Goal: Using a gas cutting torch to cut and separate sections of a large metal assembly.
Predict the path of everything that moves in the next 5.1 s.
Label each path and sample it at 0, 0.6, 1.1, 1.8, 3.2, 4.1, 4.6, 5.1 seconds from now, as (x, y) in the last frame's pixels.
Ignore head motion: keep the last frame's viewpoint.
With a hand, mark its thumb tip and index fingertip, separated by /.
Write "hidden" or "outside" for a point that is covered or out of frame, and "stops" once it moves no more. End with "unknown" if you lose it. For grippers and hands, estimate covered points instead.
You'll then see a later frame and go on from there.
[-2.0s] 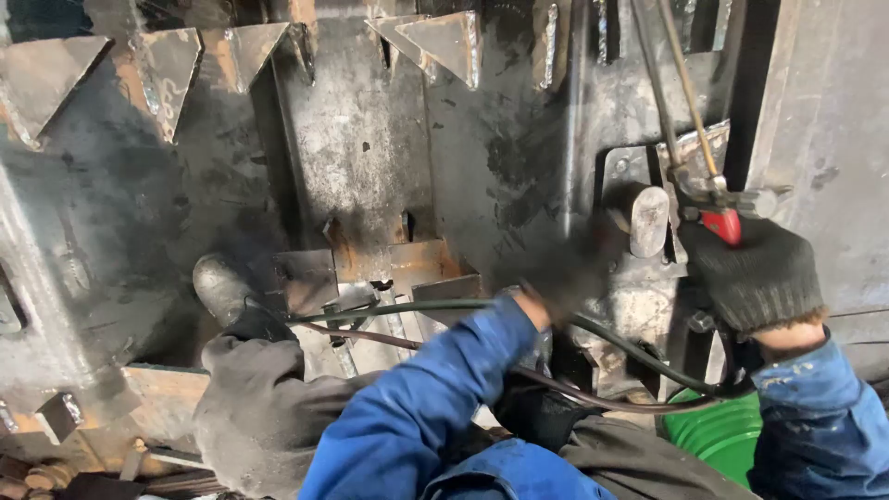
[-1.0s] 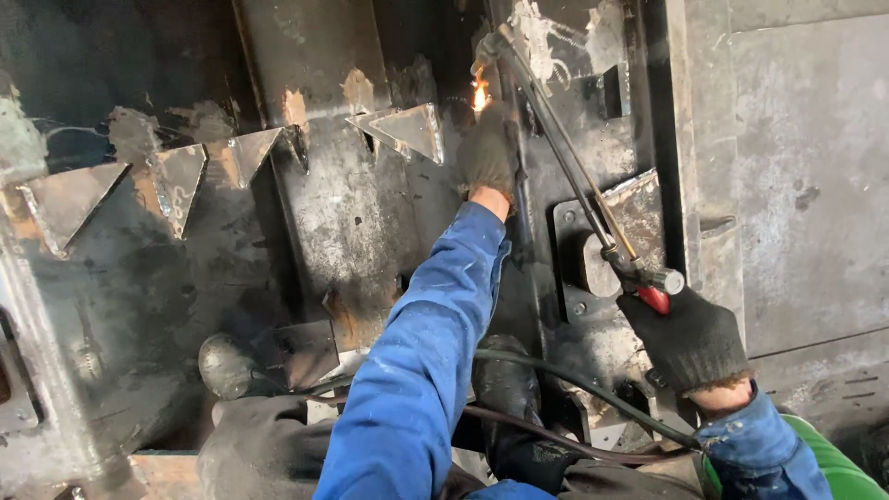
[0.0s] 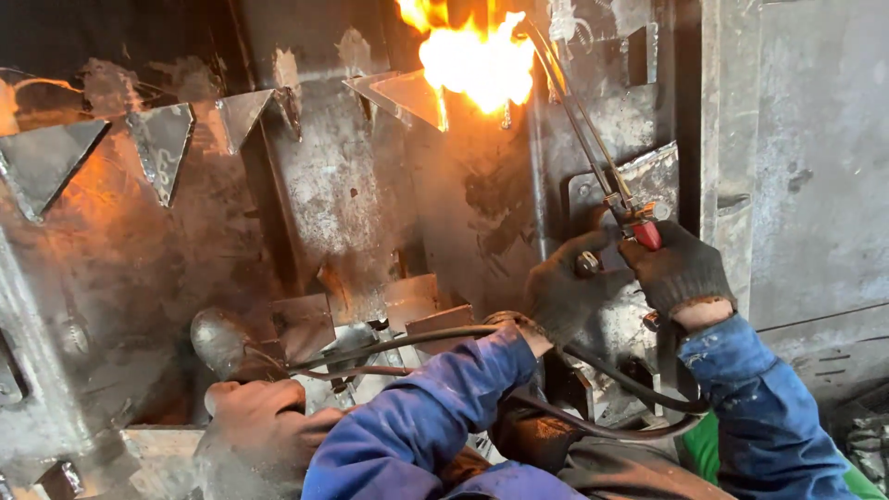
small lighter: (588, 262) (599, 280) (644, 231) (665, 218) (629, 221) (626, 209) (627, 206) (596, 209)
left hand: (625, 280)/(606, 238) (638, 297)/(625, 266) (675, 241)/(662, 197) (693, 228)/(688, 192) (659, 239)/(660, 180) (656, 222)/(657, 176) (656, 222)/(657, 174) (638, 216)/(623, 180)
right hand: (624, 243)/(637, 235) (624, 245)/(640, 234) (638, 259)/(649, 239) (680, 325)/(665, 299) (678, 319)/(667, 299) (679, 316)/(664, 300) (680, 316)/(668, 296) (683, 314)/(673, 295)

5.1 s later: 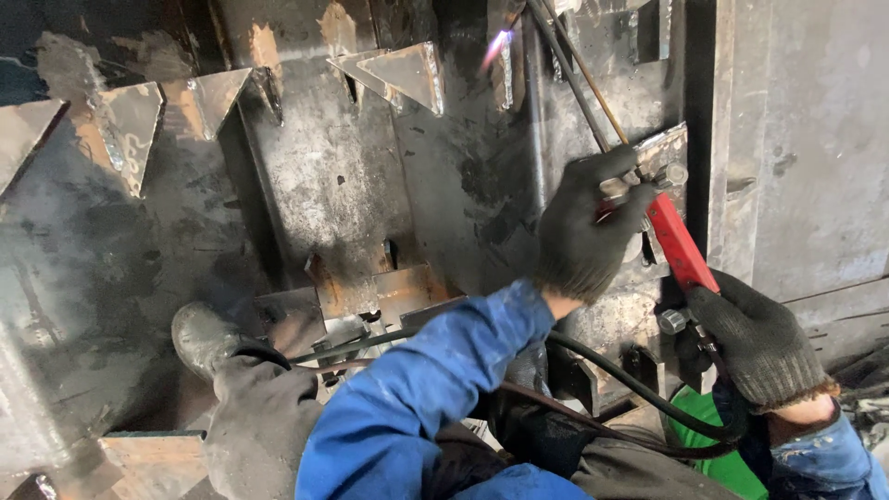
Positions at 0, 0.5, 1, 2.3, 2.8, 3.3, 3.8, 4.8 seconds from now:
small lighter: (611, 193) (637, 280) (652, 325) (610, 235) (613, 216) (609, 222) (664, 175) hidden
left hand: (657, 199)/(641, 161) (677, 298)/(669, 294) (698, 349)/(662, 324) (653, 251)/(643, 241) (648, 226)/(641, 243) (647, 220)/(644, 218) (698, 187)/(675, 136) (699, 200)/(701, 148)
right hand: (697, 299)/(684, 280) (700, 293)/(687, 282) (697, 295)/(690, 279) (703, 293)/(684, 281) (706, 313)/(694, 287) (703, 296)/(686, 294) (698, 296)/(681, 301) (700, 295)/(685, 292)

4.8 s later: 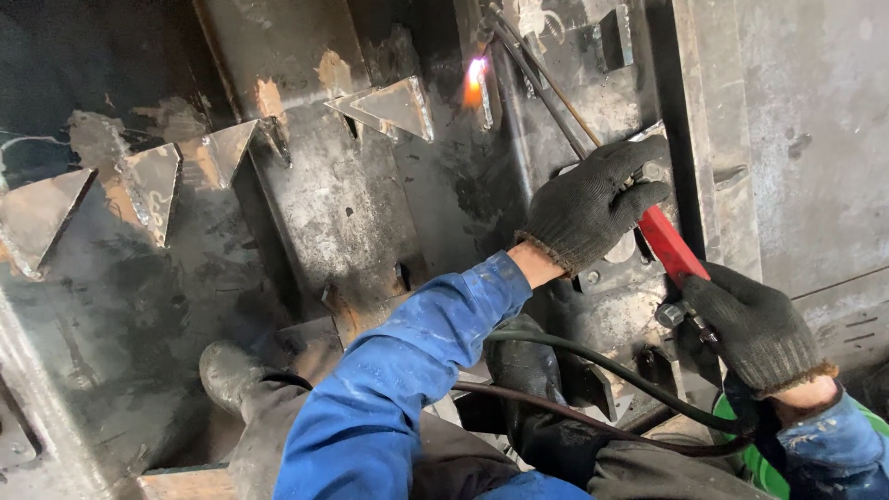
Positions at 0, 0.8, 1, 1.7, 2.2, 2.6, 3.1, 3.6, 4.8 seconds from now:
left hand: (663, 194)/(660, 144) (668, 192)/(667, 159) (667, 192)/(663, 161) (673, 195)/(664, 159) (670, 197)/(667, 161) (670, 196)/(668, 159) (671, 196)/(665, 161) stops
right hand: (688, 286)/(677, 285) (695, 307)/(678, 283) (695, 307)/(677, 284) (693, 289)/(681, 285) (692, 291)/(681, 285) (696, 310)/(678, 287) (693, 295)/(682, 285) (699, 315)/(680, 286) (695, 295)/(680, 286)

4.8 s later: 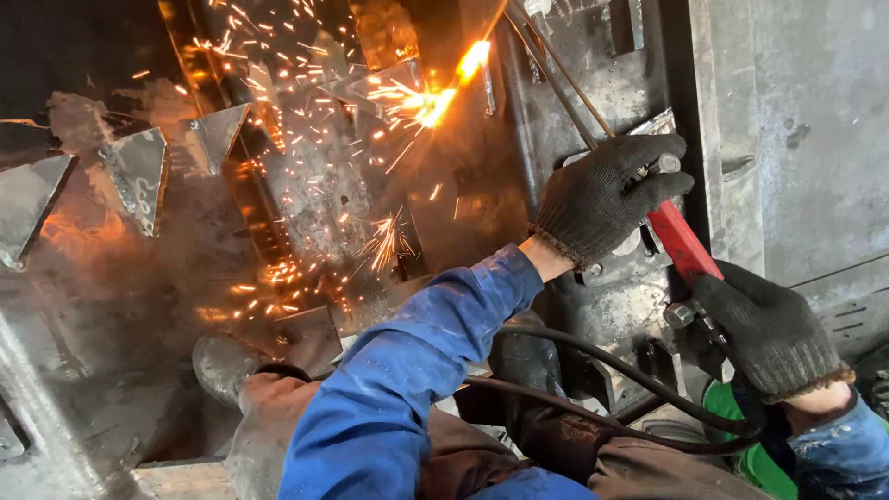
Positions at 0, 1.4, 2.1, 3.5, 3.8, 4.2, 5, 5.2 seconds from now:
right hand: (705, 287)/(688, 278) (706, 296)/(691, 281) (706, 315)/(690, 289) (712, 300)/(705, 285) (712, 301)/(705, 284) (717, 316)/(707, 288) (713, 300)/(706, 286) (710, 302)/(699, 288)

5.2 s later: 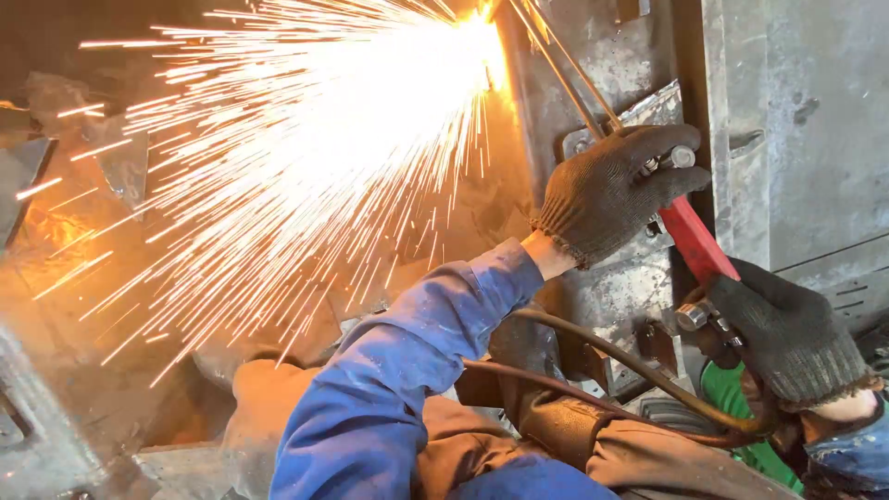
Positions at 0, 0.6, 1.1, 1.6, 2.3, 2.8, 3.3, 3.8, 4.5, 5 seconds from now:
left hand: (701, 183)/(691, 141) (698, 186)/(691, 143) (703, 185)/(694, 144) (704, 190)/(693, 151) (704, 189)/(691, 153) (700, 188)/(692, 147) (700, 190)/(688, 151) (705, 192)/(691, 155) stops
right hand: (716, 289)/(705, 274) (720, 295)/(716, 272) (723, 294)/(708, 275) (723, 297)/(718, 276) (725, 296)/(715, 279) (721, 297)/(716, 277) (722, 300)/(718, 279) (724, 301)/(724, 281) stops

